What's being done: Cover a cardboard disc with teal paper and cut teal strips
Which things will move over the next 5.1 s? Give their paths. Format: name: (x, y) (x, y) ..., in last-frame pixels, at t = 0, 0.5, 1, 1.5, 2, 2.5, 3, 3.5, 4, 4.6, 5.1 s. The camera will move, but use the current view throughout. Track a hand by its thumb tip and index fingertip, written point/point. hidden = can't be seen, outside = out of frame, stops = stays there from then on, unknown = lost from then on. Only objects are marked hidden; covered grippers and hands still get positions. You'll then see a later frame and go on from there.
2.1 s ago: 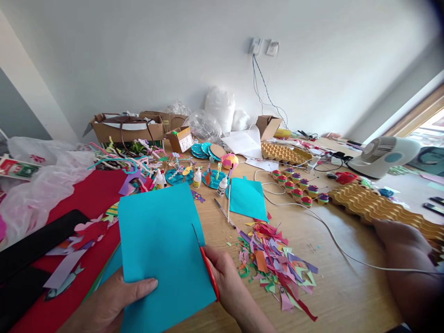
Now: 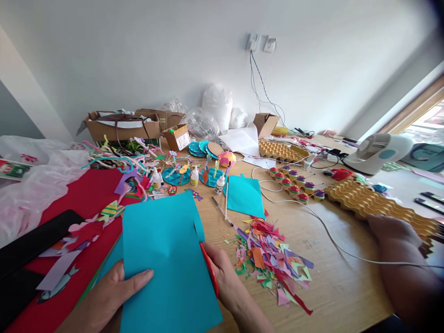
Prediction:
teal paper sheet: (167, 263) (168, 263) (167, 264) (166, 265) (167, 267) (166, 267) (168, 268) (168, 268) (168, 268) (171, 270) (171, 272)
left hand: (160, 261)/(159, 235) (159, 265)/(158, 239) (149, 269)/(146, 247) (155, 256)/(144, 251) (154, 257)/(153, 242) (154, 256)/(154, 244) (157, 266)/(156, 245) (158, 276)/(156, 250) (157, 271)/(155, 245) (158, 275)/(154, 253) (157, 278)/(148, 265)

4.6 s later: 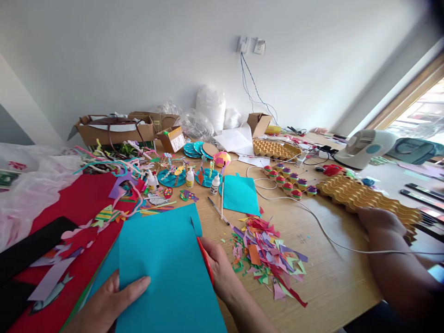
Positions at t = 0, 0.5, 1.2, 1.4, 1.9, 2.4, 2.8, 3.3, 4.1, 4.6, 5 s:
teal paper sheet: (167, 272) (167, 273) (169, 274) (169, 276) (171, 277) (172, 277) (173, 277) (139, 255) (143, 248) (144, 240) (146, 235)
red-handled scissors: (203, 251) (202, 251) (202, 250) (203, 250) (204, 249) (206, 248) (206, 247) (221, 231) (197, 249) (195, 251) (198, 254)
left hand: (154, 277)/(149, 255) (152, 280)/(143, 267) (154, 285)/(148, 282) (154, 283)/(147, 286) (148, 285)/(142, 280) (153, 281)/(151, 268) (159, 281)/(155, 265) (132, 239)/(129, 238) (134, 243)/(137, 238) (145, 254)/(147, 232) (151, 260)/(154, 236)
right hand: (195, 239)/(186, 262) (194, 240)/(186, 262) (195, 240)/(196, 263) (195, 239)/(195, 262) (196, 239)/(196, 261) (197, 237)/(192, 256) (198, 237)/(196, 256) (218, 225)/(210, 237) (185, 263)/(193, 257) (184, 259)/(189, 256) (186, 260)/(193, 258)

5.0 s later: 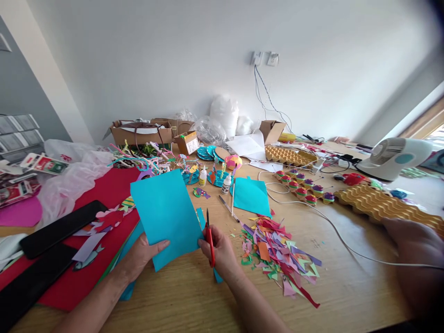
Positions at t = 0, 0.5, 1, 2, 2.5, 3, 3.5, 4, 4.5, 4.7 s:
teal paper sheet: (166, 216) (169, 206) (166, 196) (160, 176) (166, 183) (167, 184) (168, 186) (169, 189) (173, 195) (177, 200)
red-handled scissors: (210, 239) (218, 232) (227, 218) (214, 238) (217, 240) stops
right hand: (199, 242)/(205, 241) (207, 235)/(210, 234) (214, 223)/(217, 221) (208, 233)/(212, 249) (211, 235)/(217, 251) (210, 232)/(213, 249) (210, 232)/(215, 248) (209, 233)/(213, 249) (208, 230)/(208, 247) (209, 231)/(208, 248)

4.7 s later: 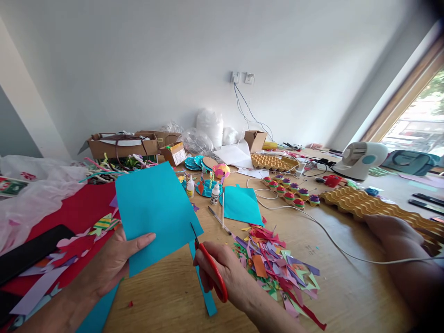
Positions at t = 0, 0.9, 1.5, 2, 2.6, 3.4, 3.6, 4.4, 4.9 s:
teal paper sheet: (156, 216) (157, 225) (157, 226) (159, 228) (163, 237) (160, 235) (162, 236) (165, 240) (162, 241)
left hand: (160, 231)/(158, 222) (159, 230)/(156, 205) (159, 231)/(155, 209) (162, 235)/(158, 210) (166, 240)/(161, 217) (159, 253)/(118, 233) (162, 243)/(138, 220) (169, 245)/(165, 219) (161, 226)/(157, 208)
right hand: (195, 250)/(195, 272) (196, 254)/(197, 278) (201, 254)/(203, 281) (202, 256)/(205, 282) (201, 249)/(200, 274) (199, 253)/(200, 273) (199, 252)/(198, 273) (199, 255)/(200, 272) (197, 257)/(200, 274)

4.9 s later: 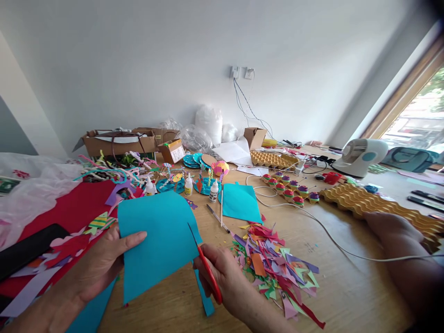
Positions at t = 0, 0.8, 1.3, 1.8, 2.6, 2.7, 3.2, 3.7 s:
teal paper sheet: (157, 240) hidden hidden hidden (154, 242) (154, 242) (157, 250) (160, 253)
red-handled scissors: (205, 261) (221, 286) (208, 266) (206, 266) stops
right hand: (194, 257)/(196, 274) (207, 280)/(217, 310) (198, 254)/(196, 286) (194, 254)/(200, 289) (194, 257)/(200, 284) (194, 255)/(199, 282) (195, 255)/(195, 286) (196, 253)/(199, 282)

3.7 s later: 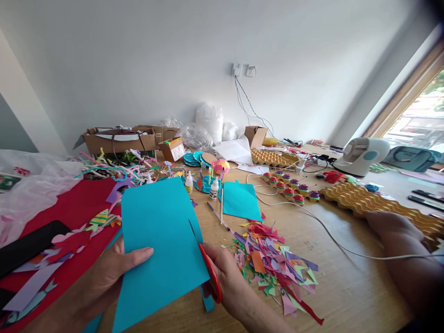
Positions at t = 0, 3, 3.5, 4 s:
right hand: (196, 250)/(199, 278) (198, 246)/(197, 272) (196, 249)/(190, 273) (197, 245)/(188, 266)

